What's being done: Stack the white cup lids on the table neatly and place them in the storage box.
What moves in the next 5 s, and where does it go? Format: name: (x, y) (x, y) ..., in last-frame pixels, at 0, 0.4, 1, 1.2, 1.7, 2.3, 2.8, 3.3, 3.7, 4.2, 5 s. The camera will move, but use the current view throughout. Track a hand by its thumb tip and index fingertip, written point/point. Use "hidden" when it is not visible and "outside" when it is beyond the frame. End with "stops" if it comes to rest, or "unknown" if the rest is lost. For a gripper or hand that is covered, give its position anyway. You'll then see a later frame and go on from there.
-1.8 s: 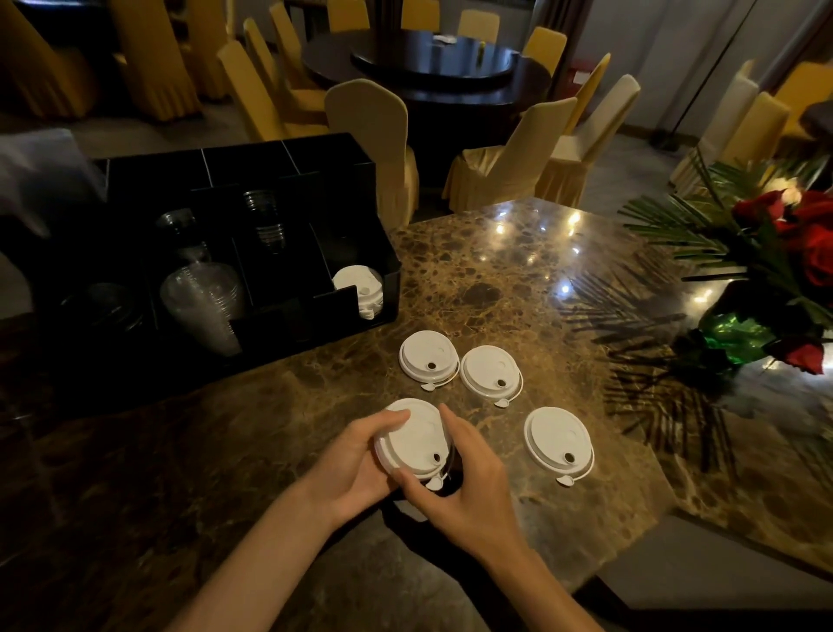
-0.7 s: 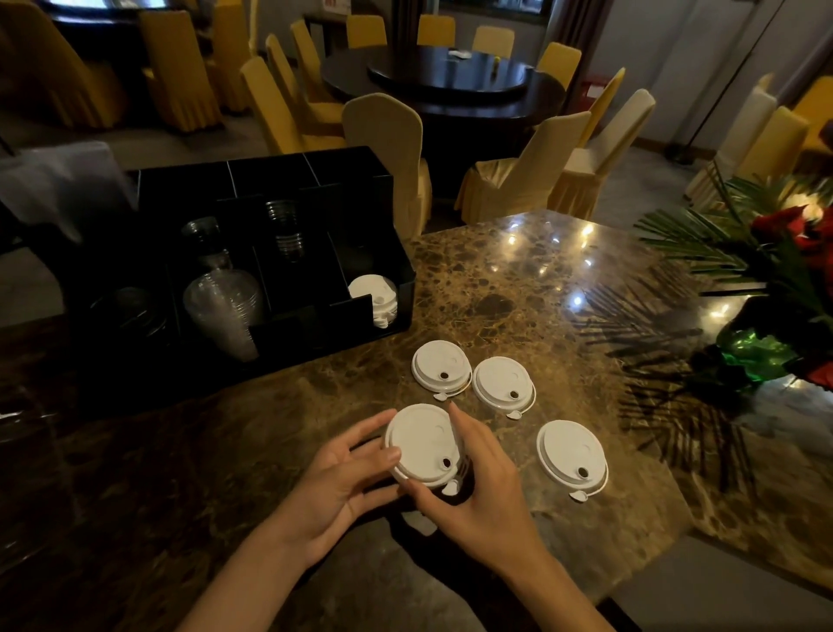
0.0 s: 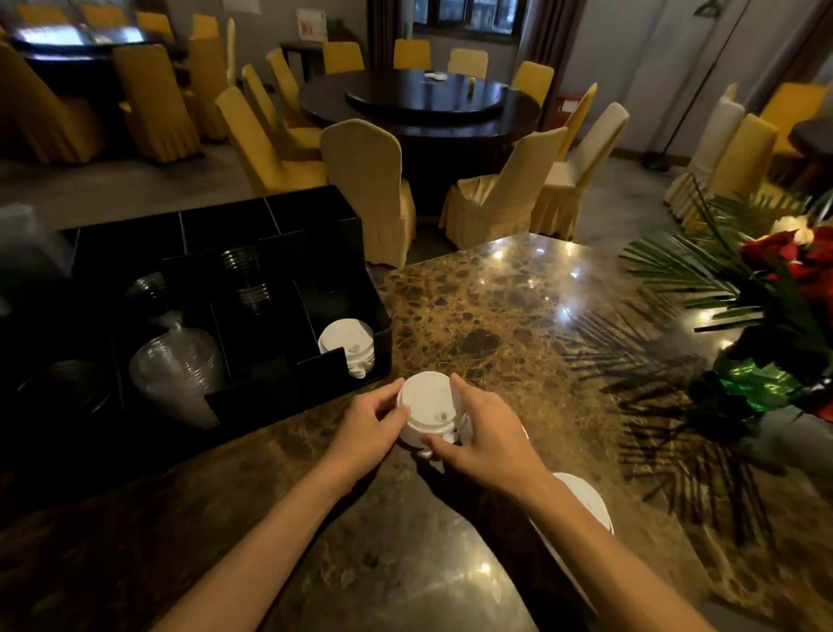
stack of white cup lids: (428, 404) (423, 412) (457, 400) (496, 413) (492, 424) (582, 492) (562, 517) (461, 529) (391, 534) (244, 548) (160, 515)
left hand: (407, 409)/(403, 378) (415, 446)/(397, 379) (441, 438)/(434, 365) (477, 448)/(470, 377) (483, 461)/(480, 393) (564, 533)/(567, 453) (567, 553)/(540, 461) (452, 531)/(439, 476) (350, 520)/(359, 492) (177, 515)/(255, 464) (173, 504)/(191, 432)
right hand: (424, 434)/(443, 378) (415, 446)/(442, 376) (456, 439)/(481, 370) (491, 449)/(522, 384) (483, 463)/(514, 391) (564, 537)/(611, 449) (556, 570)/(594, 477) (445, 585)/(473, 474) (378, 599)/(405, 476) (236, 591)/(247, 478) (175, 538)/(194, 443)

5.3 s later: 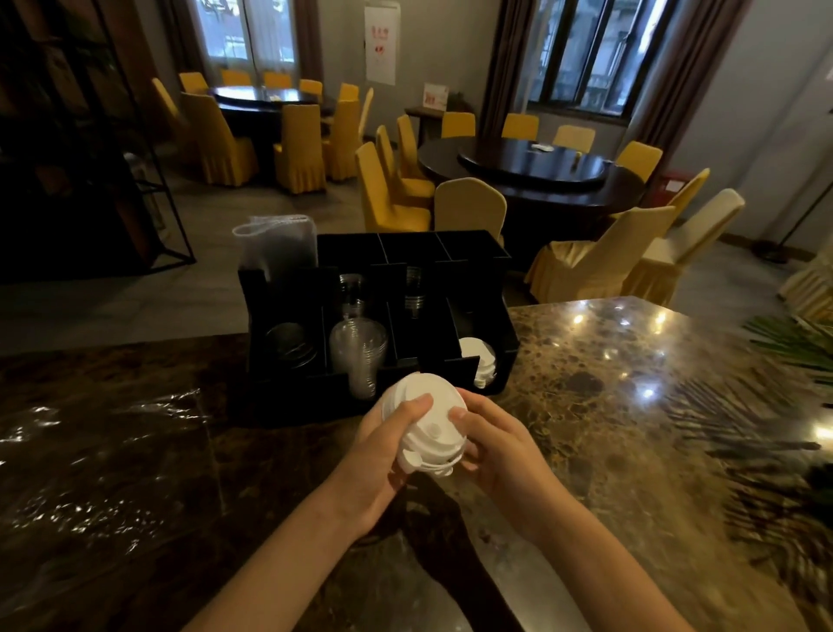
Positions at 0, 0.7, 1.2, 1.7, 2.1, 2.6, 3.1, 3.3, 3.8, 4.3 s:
stack of white cup lids: (428, 422) (480, 398) (472, 383) (465, 374) (463, 366) (459, 367) (472, 363) (484, 351) (504, 304) (495, 315)
left hand: (432, 402)/(438, 387) (454, 380)/(453, 386) (466, 383)/(467, 363) (460, 387)/(453, 334) (459, 359)/(448, 298) (456, 349)/(459, 311) (468, 422)/(458, 324) (473, 398)/(469, 312) (496, 337)/(493, 278) (485, 347)/(474, 294)
right hand: (448, 411)/(433, 394) (506, 386)/(486, 388) (496, 391)/(486, 362) (468, 402)/(465, 349) (443, 417)/(480, 332) (440, 413)/(483, 327) (473, 414)/(497, 339) (515, 358)/(496, 326) (512, 330)/(511, 284) (496, 350)/(499, 296)

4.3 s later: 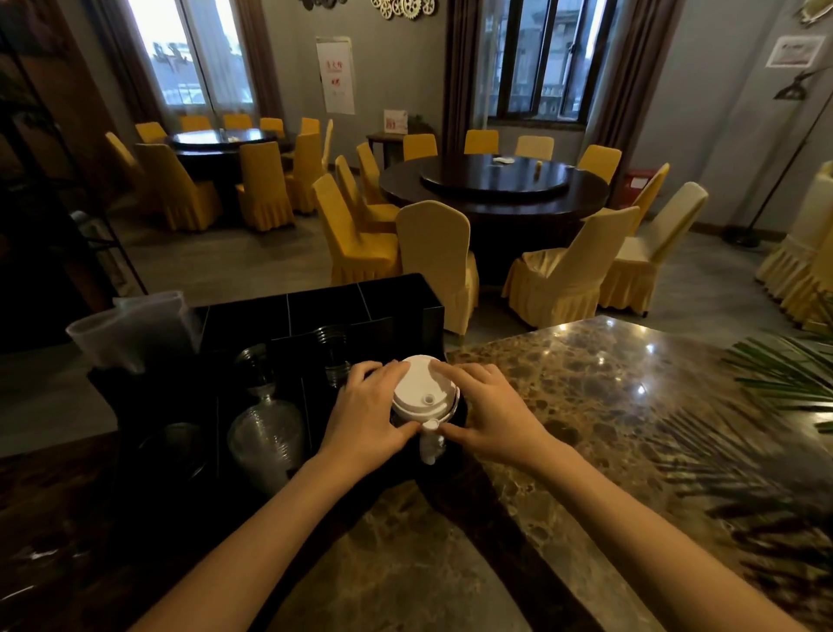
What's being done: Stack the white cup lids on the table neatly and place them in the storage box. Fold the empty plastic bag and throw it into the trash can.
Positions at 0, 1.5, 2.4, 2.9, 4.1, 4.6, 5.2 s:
stack of white cup lids: (423, 390) (417, 411) (417, 420) stops
clear plastic bag: (42, 586) (42, 586) (42, 586) (42, 586) outside outside outside
left hand: (422, 423)/(404, 358) (410, 470)/(405, 392) (392, 504)/(383, 424) (79, 622)/(86, 529) outside outside outside
right hand: (437, 425)/(433, 357) (426, 454)/(413, 405) (422, 462)/(405, 402) (230, 541)/(226, 512) outside outside outside

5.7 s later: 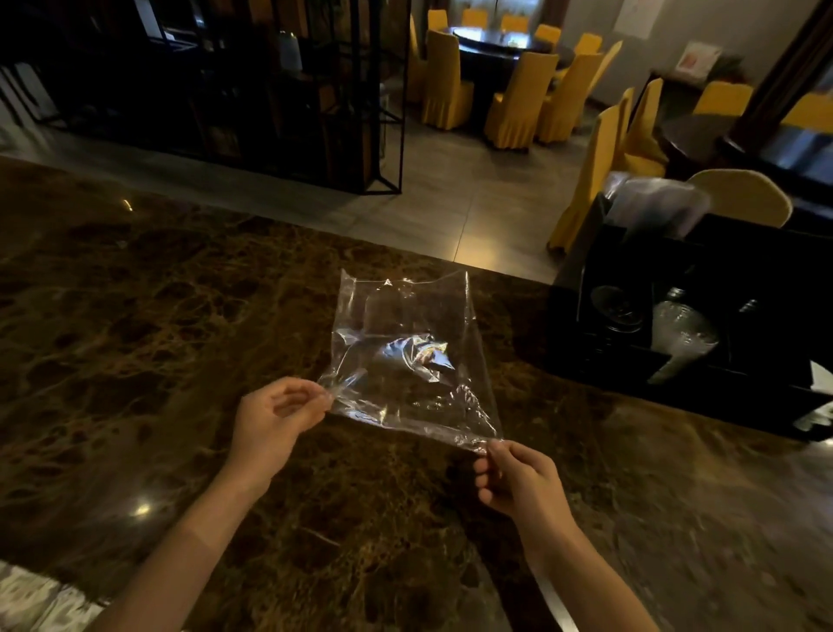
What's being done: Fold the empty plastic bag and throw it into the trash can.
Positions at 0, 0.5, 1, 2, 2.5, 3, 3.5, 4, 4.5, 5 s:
clear plastic bag: (410, 358) (414, 376) (426, 406) (428, 528) (394, 484) (402, 482) (401, 483) (401, 486) (421, 461) (430, 437)
left hand: (328, 403)/(324, 394) (324, 423)/(326, 419) (339, 457)/(338, 425) (305, 438)/(296, 404) (321, 391)/(316, 369) (340, 443)/(319, 388) (357, 457)/(351, 408) outside/(378, 518) (280, 528)/(312, 516) (285, 425)/(301, 430)
right hand: (492, 444)/(472, 460) (499, 467)/(482, 485) (450, 402)/(464, 428) (411, 380)/(416, 382) (434, 377)/(440, 352) (447, 441)/(459, 396) (436, 452)/(442, 409) outside/(440, 546) (519, 512)/(510, 495) (562, 514)/(538, 471)

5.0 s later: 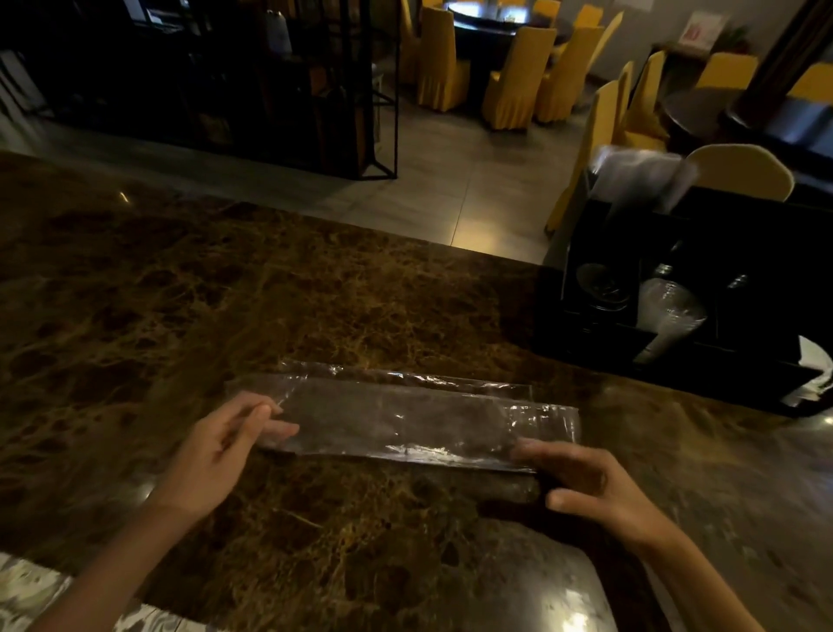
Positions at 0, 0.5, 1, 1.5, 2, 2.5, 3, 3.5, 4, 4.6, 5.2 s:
clear plastic bag: (410, 418) (412, 425) (420, 436) (413, 447) (415, 446) (420, 443) (423, 446) (430, 429) (422, 484) (415, 490) (469, 489)
left hand: (263, 409)/(280, 414) (299, 397)/(295, 402) (361, 419)/(349, 368) (342, 431)/(347, 390) (418, 495)/(425, 426) (445, 474)/(450, 464) (420, 402)/(416, 380) (408, 392)/(407, 390) (389, 392)/(407, 391) (430, 452)/(438, 408) (464, 442)/(470, 409)
right hand: (541, 492)/(519, 451) (527, 426)/(523, 440) (495, 433)/(518, 397) (463, 446)/(478, 398) (485, 481)/(492, 455) (446, 454)/(438, 458) (457, 424)/(453, 387) (473, 422)/(472, 393) (493, 412)/(469, 414) (451, 440)/(462, 399) (519, 440)/(554, 397)

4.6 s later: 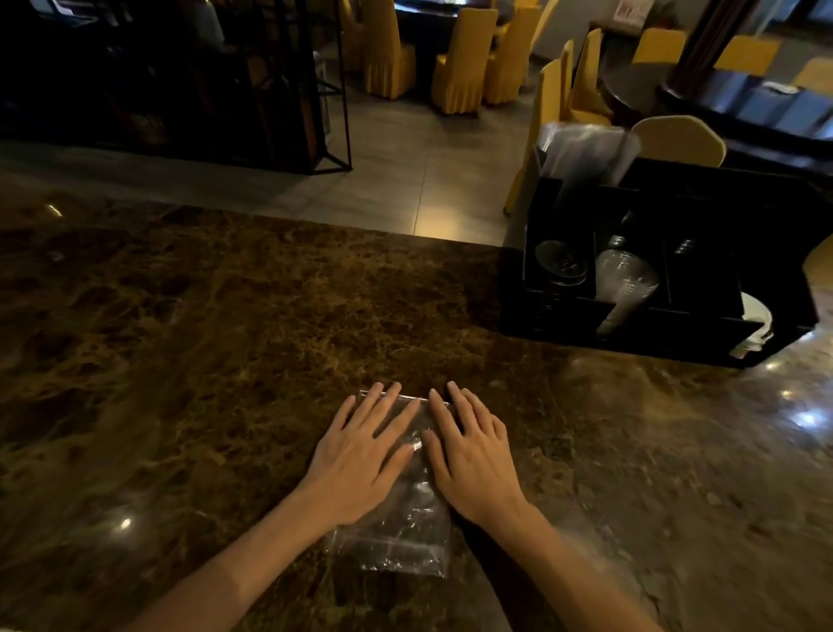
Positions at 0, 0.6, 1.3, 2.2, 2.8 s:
clear plastic bag: (397, 485) (450, 477) outside outside outside
left hand: (409, 445)/(413, 399) (440, 431)/(444, 397) outside outside outside
right hand: (429, 430)/(435, 388) (494, 422)/(524, 376) outside outside outside

